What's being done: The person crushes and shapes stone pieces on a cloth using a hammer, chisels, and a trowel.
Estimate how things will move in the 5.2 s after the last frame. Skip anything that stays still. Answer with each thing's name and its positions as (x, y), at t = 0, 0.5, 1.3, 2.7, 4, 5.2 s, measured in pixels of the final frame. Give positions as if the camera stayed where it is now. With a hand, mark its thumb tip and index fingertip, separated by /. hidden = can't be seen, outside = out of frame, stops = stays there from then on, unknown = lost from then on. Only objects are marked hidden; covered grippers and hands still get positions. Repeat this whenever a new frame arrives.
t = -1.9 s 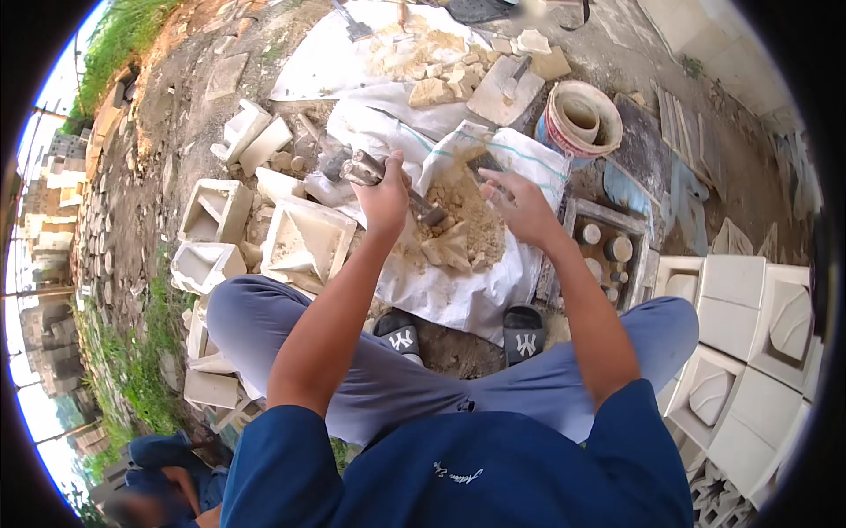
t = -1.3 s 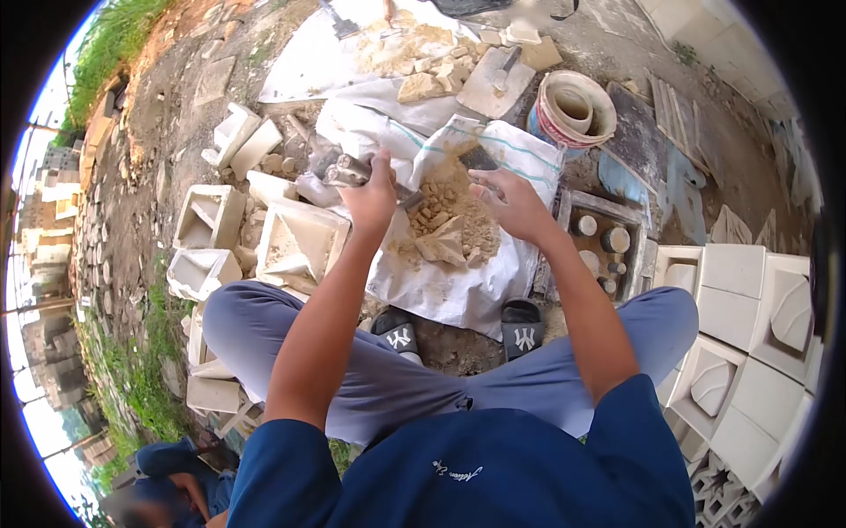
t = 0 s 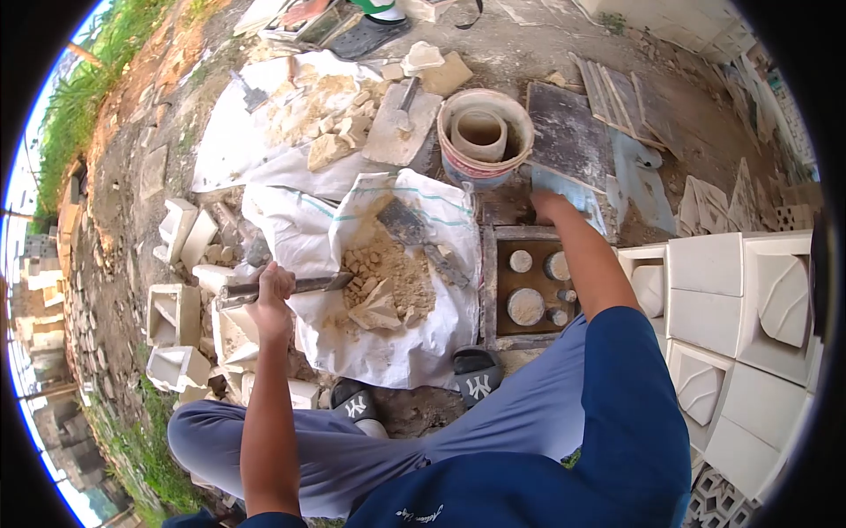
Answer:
bundle of metal chisels: (286, 288) (274, 294) (246, 311) (256, 305) (259, 302) (244, 313)
small metal hammer: (516, 210) (512, 205) (388, 268) (378, 270) (383, 273) (366, 275)
left hand: (270, 264)/(270, 290) (268, 268)/(273, 290) (246, 285)/(249, 305) (263, 282)/(269, 300) (265, 279)/(270, 298) (242, 289)/(245, 309)
right hand: (539, 221)/(535, 206) (543, 204)/(540, 196) (388, 292)/(404, 286) (390, 286)/(407, 298) (400, 283)/(418, 298) (383, 285)/(407, 297)

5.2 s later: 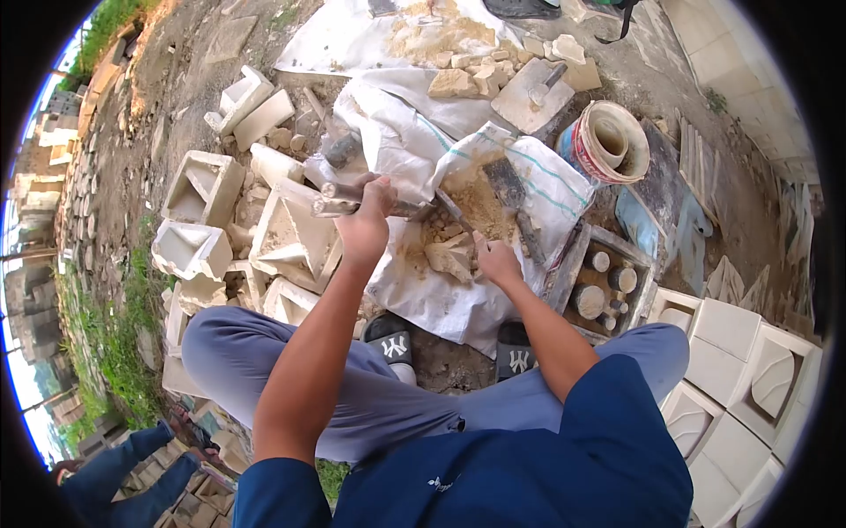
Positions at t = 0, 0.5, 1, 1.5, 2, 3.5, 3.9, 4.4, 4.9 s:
bundle of metal chisels: (373, 203) (371, 193) (371, 191) (374, 192) (377, 195) (383, 190) (384, 188) (389, 181) (388, 181)
small metal hammer: (457, 216) (466, 207) (466, 208) (471, 212) (483, 208) (487, 219) (497, 218) (513, 212) (510, 237)
left hand: (380, 176)/(379, 199) (381, 167)/(375, 188) (381, 163)/(376, 184) (392, 170)/(388, 191) (397, 175)/(393, 197) (405, 171)/(402, 191) (406, 171)/(402, 193) (417, 169)/(411, 192) (417, 167)/(413, 189)
right hand: (478, 233)/(488, 253) (484, 229)/(487, 247) (481, 230)/(483, 242) (486, 231)/(496, 256) (485, 229)/(491, 251) (498, 237)/(505, 255) (505, 242)/(511, 266) (515, 248)/(511, 266) (515, 264)/(516, 283)

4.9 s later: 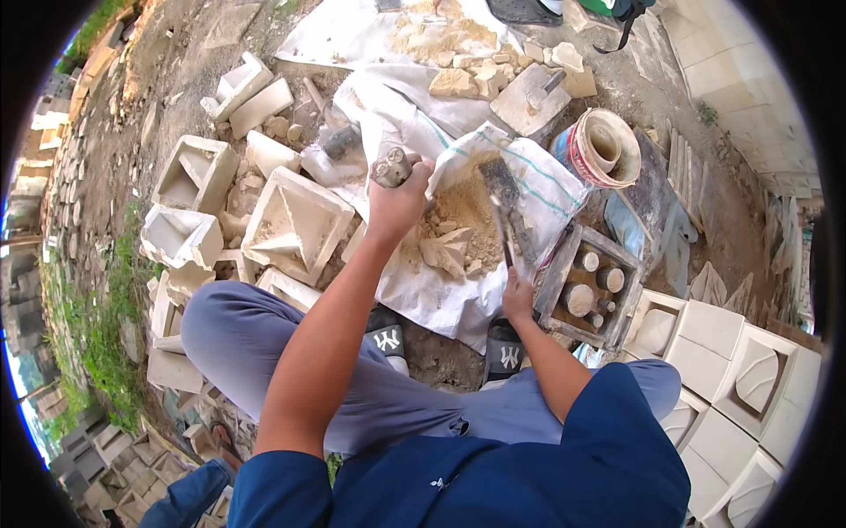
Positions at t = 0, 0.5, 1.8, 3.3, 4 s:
small metal hammer: (504, 235) (490, 227) (484, 212) (469, 229) (516, 254)
right hand: (508, 261)/(507, 280) (500, 252)/(505, 274) (496, 246)/(499, 270) (487, 251)/(498, 277) (502, 281)/(497, 297)

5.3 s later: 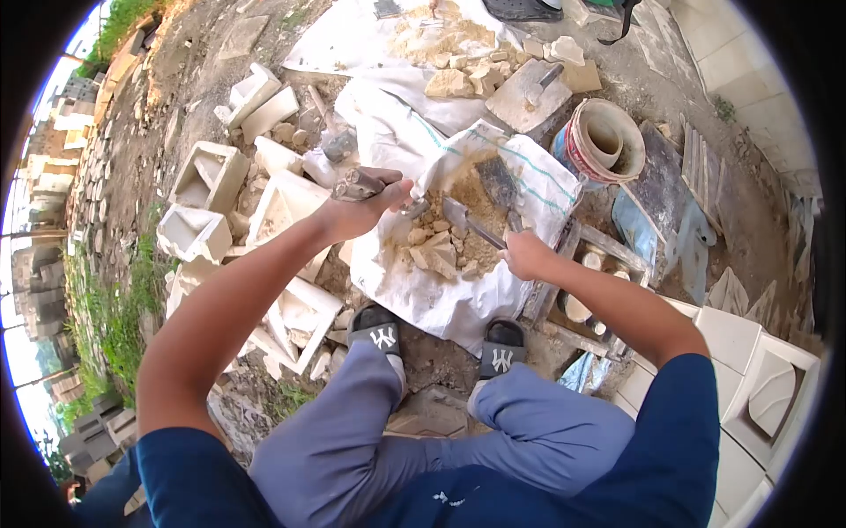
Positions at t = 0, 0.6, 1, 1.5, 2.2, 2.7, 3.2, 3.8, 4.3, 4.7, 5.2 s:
bundle of metal chisels: (373, 190) (412, 243) (380, 249) (377, 268) (374, 263) (361, 251) stops
small metal hammer: (476, 227) (479, 234) (493, 237) (467, 224) (471, 251) (479, 240) (471, 246) (487, 229) (501, 229) (478, 216) (475, 204)
left hand: (409, 183)/(404, 205) (443, 238)/(425, 248) (415, 239)/(409, 243) (408, 264)/(386, 269) (401, 261)/(380, 265) (380, 247)/(368, 256) (387, 251)/(370, 258) stops
right hand: (501, 259)/(513, 255) (493, 266)/(497, 285) (494, 281)/(492, 296) (478, 270)/(481, 283) (480, 281)/(486, 301) (487, 272)/(491, 295) (480, 284)/(484, 303) (488, 276)/(488, 296) (495, 278)/(493, 296) (489, 259)/(488, 288) (481, 251)/(481, 278)

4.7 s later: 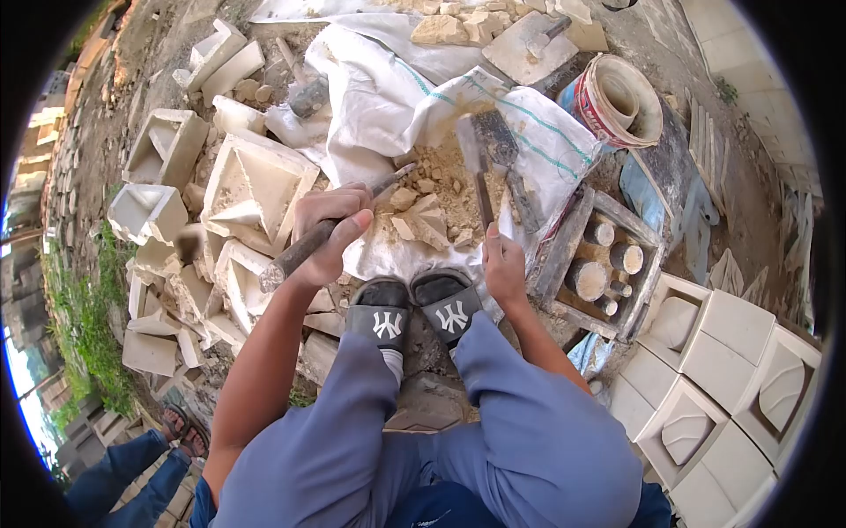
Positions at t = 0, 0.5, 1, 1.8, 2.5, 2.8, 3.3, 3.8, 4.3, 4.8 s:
small metal hammer: (478, 174) (476, 159) (466, 171) (455, 192) (496, 184) (454, 218) (450, 226) (456, 221) (453, 218) (457, 214)
left hand: (368, 218)/(344, 226) (365, 220)/(345, 230) (351, 212)/(337, 227) (352, 207)/(337, 222) (367, 222)/(344, 232) (369, 213)/(346, 224) (367, 218)/(346, 226) (363, 217)/(346, 225) (363, 208)/(345, 219) (366, 216)/(347, 224)
right hand: (493, 226)/(491, 262) (483, 217)/(481, 250) (482, 225)/(479, 251) (476, 227)/(486, 255) (500, 243)/(495, 271) (476, 257)/(482, 280) (469, 269)/(475, 288) (478, 262)/(485, 282) stops

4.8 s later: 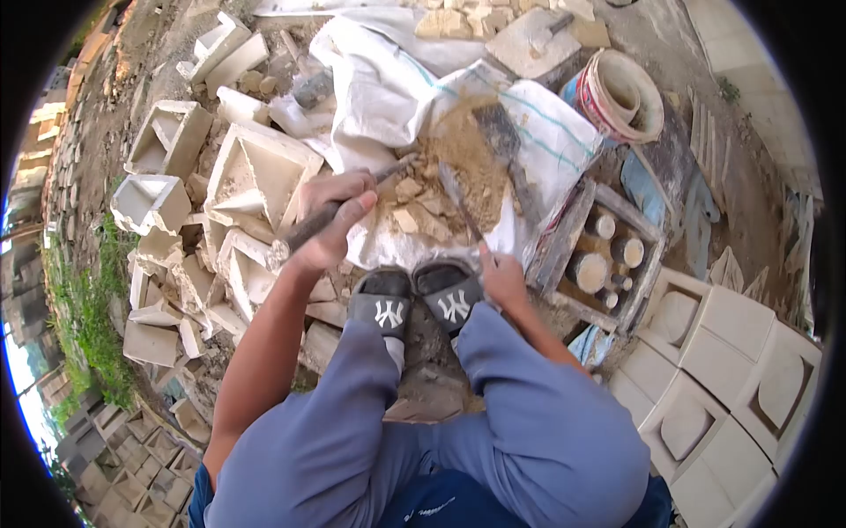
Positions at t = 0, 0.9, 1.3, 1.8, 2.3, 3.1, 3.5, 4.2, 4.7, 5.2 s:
small metal hammer: (460, 205) (458, 205) (466, 201) (476, 212) (497, 221) (501, 250) (494, 241) (509, 263) (489, 263) (477, 255)
right hand: (481, 245)/(490, 269) (479, 239)/(487, 266) (481, 240)/(484, 263) (489, 253)/(490, 274) (503, 266)/(494, 286) (502, 293)/(494, 314) (503, 287)/(500, 308) (506, 298)/(503, 317) (498, 300)/(497, 316) (494, 293)/(501, 317)

